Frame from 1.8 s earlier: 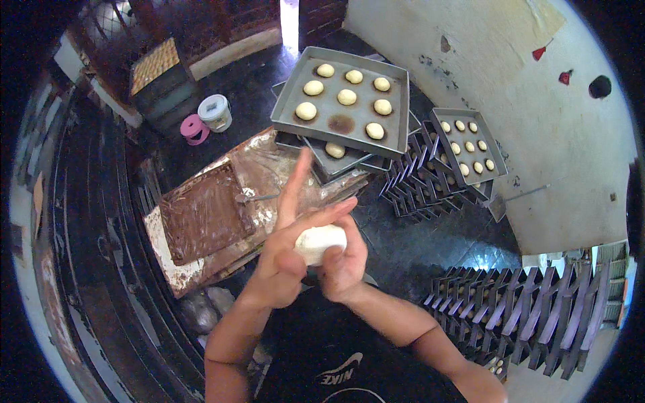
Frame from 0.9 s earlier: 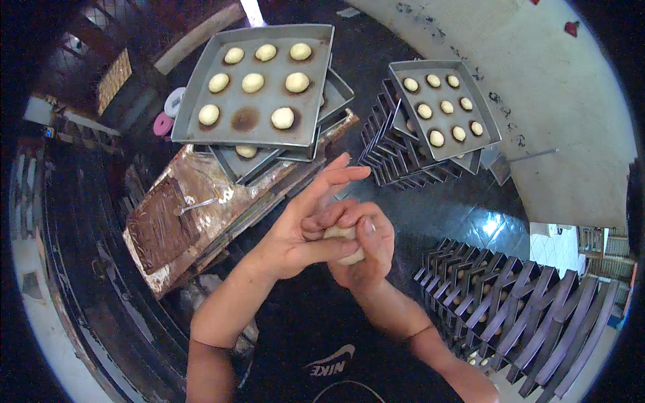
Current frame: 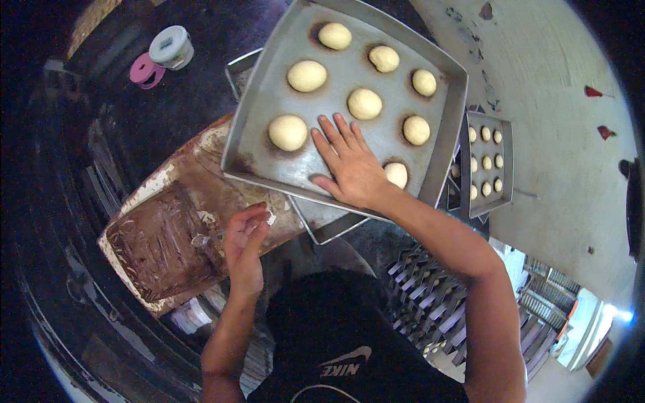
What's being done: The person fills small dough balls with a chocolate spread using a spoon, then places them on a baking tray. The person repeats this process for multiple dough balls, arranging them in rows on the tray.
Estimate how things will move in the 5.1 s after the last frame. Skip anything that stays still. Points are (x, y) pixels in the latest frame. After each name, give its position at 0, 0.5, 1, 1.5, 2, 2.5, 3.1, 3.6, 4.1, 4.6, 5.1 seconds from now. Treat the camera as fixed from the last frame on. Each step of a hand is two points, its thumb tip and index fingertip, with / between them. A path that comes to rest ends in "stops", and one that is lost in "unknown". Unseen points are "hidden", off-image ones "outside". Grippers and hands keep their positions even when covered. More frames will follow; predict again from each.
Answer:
pale dough ball: (401, 235) (348, 162) stops
pale dough ball: (288, 132) (286, 248) (285, 303) (182, 335) (179, 333) (165, 333) (177, 342) (286, 346) outside outside (437, 386)
metal spoon: (214, 239) (214, 239) (214, 239) (222, 252) (165, 272) (151, 316) (228, 244) (220, 239) stops
left hand: (267, 227)/(262, 210) (258, 244)/(262, 237) (307, 304)/(287, 291) (186, 324)/(167, 327) (183, 329)/(166, 326) (168, 331)/(153, 326) (189, 341)/(167, 331) (309, 341)/(286, 334) (338, 394)/outside outside (422, 387)/(432, 389)
right hand: (317, 174)/(320, 132) (293, 254)/(298, 234) (290, 302)/(290, 290) (224, 251)/(219, 246) (169, 276)/(165, 273) (154, 315)/(150, 314) (229, 255)/(227, 246) (307, 359)/(305, 360) outside outside/(315, 402) (452, 393)/(448, 388)

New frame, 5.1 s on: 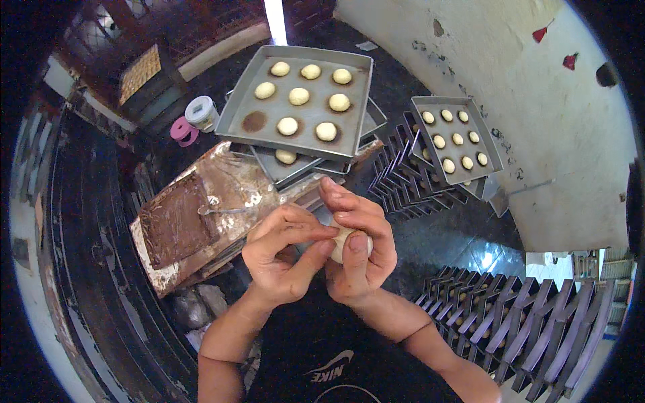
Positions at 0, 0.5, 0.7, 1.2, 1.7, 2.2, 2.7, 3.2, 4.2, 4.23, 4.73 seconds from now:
pale dough ball: (350, 245) (366, 199) (326, 182) (281, 143) (254, 120) stops
pale dough ball: (265, 90) (265, 90) (265, 90) (265, 90) (268, 92) (268, 194) (214, 256) (180, 292) (164, 280) (166, 279) (230, 218)
metal spoon: (222, 211) (222, 211) (222, 211) (222, 211) (222, 211) (223, 210) (224, 209) (175, 248) (223, 207) (222, 207) (195, 209)
left hand: (330, 251)/(330, 232) (367, 202)/(359, 142) (322, 175)/(323, 151) (220, 180)/(223, 175) (227, 159)/(227, 155) (274, 205)/(269, 202) (221, 248)/(206, 243) (184, 289)/(171, 282) (171, 270)/(155, 265) (173, 267)/(156, 262) (239, 209)/(224, 197)
right hand: (360, 233)/(338, 209) (381, 176)/(363, 175) (333, 156)/(320, 160) (246, 134)/(248, 115) (266, 95)/(273, 86) (266, 182)/(269, 195) (234, 208)/(231, 202) (186, 245)/(181, 244) (233, 212)/(232, 205) (233, 216)/(232, 208) (241, 220)/(233, 205)

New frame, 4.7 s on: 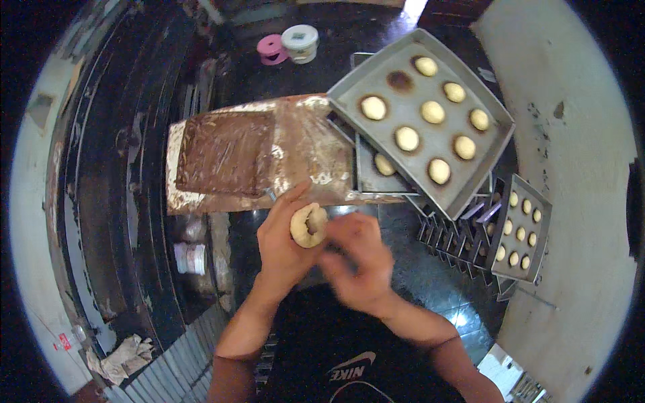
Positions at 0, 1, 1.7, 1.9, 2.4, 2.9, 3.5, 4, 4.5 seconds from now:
pale dough ball: (308, 225) (226, 338) (447, 364) (479, 326) (486, 274) (415, 88) (407, 80) (407, 80) hidden
pale dough ball: (425, 66) (425, 66) (425, 66) (425, 66) (425, 66) (425, 66) (431, 69) (383, 243) (317, 284)
left hand: (327, 225)/(316, 202) (246, 332)/(243, 326) (432, 365)/(461, 353) (459, 339)/(480, 334) (486, 290)/(496, 233) (360, 148)/(357, 132) (351, 129)/(349, 116) (385, 232)/(378, 226) (329, 283)/(312, 269)
right hand: (326, 247)/(328, 227) (228, 349)/(234, 341) (463, 366)/(476, 339) (492, 319)/(487, 305) (504, 271)/(491, 262) (409, 88)/(411, 81) (431, 68)/(438, 65) (387, 217)/(386, 230) (350, 257)/(350, 252)

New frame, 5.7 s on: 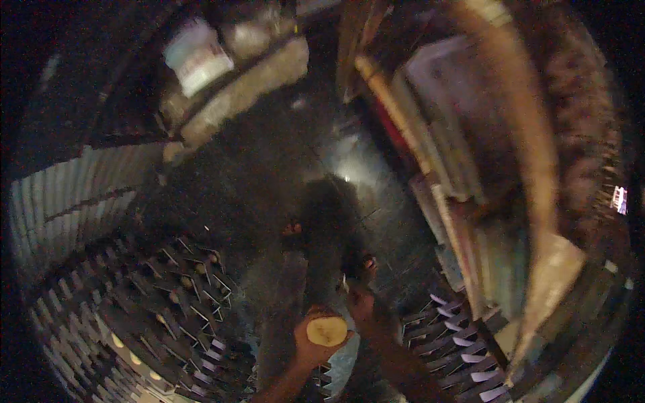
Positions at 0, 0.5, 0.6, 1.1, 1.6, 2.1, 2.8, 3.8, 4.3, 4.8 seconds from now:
pale dough ball: (326, 330) outside outside hidden hidden hidden hidden hidden hidden hidden
metal spoon: (346, 286) (581, 318) (617, 204) (536, 35) hidden (578, 259) (577, 246) stops
left hand: (346, 333)/(333, 313) outside/(524, 396) (537, 391)/(579, 355) unknown
right hand: (352, 290)/(355, 282) (565, 315)/(571, 299) (608, 238)/(611, 212) (545, 64)/(539, 50) unknown

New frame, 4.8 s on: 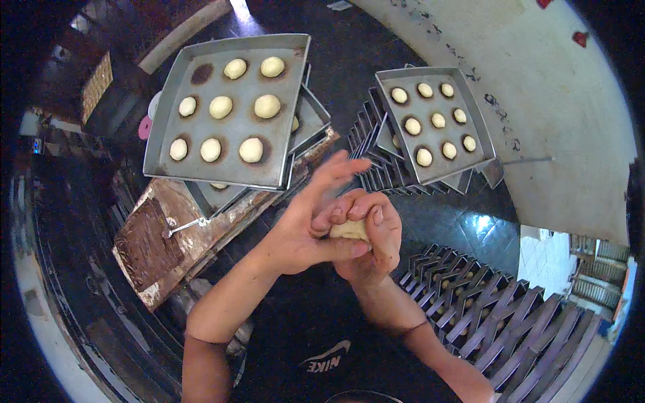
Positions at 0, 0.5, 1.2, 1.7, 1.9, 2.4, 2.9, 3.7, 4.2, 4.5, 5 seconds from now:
pale dough ball: (349, 232) (246, 112) (214, 85) (199, 73) stops
pale dough ball: (235, 69) (235, 69) (235, 69) (235, 69) (237, 68) (223, 192) (184, 275) (154, 324) (136, 316) (137, 307) (145, 300)
metal spoon: (183, 227) (183, 227) (183, 227) (183, 227) (183, 227) (183, 227) (188, 227) (152, 266) (127, 304) (151, 278) (176, 231)
left hand: (362, 259)/(360, 162) (196, 134)/(190, 122) (177, 156)/(174, 145) (179, 153)/(175, 143) (179, 143)/(174, 133) (215, 177)/(217, 177) (192, 268)/(176, 260) (155, 316)/(145, 315) (138, 310)/(131, 306) (139, 301)/(132, 298) (145, 291)/(130, 282)
right hand: (380, 215)/(350, 213) (247, 92)/(241, 99) (189, 74)/(194, 67) (197, 68)/(197, 64) (240, 60)/(243, 55) (224, 160)/(227, 178) (195, 229)/(193, 218) (155, 273)/(149, 272) (124, 304)/(122, 303) (149, 274)/(145, 276) (149, 285)/(147, 277)

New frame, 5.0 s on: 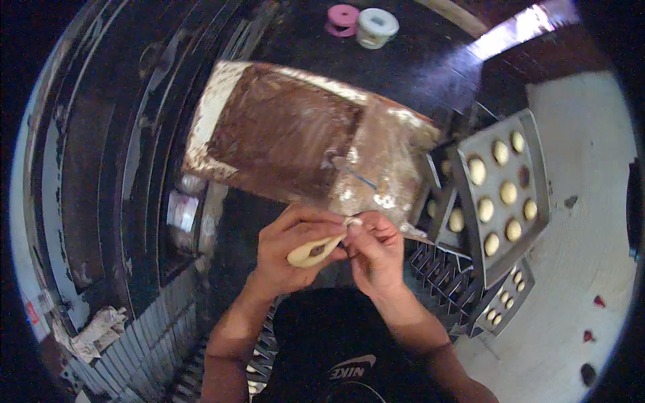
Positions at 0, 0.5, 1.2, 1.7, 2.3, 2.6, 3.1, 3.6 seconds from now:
pale dough ball: (315, 250) (481, 317) (425, 363) (479, 365) (510, 362) (514, 363) (512, 358) (517, 316)
left hand: (344, 250)/(342, 219) (470, 301)/(503, 280) (440, 348)/(451, 339) (443, 383)/(481, 359) (497, 363)/(514, 356) (503, 363)/(517, 362) (506, 361)/(516, 361) (523, 324)/(530, 297)
right hand: (349, 242)/(349, 225) (478, 308)/(491, 295) (425, 355)/(436, 357) (462, 377)/(470, 342) (519, 363)/(522, 352) (524, 363)/(527, 353) (522, 358)/(522, 352) (533, 318)/(528, 312)

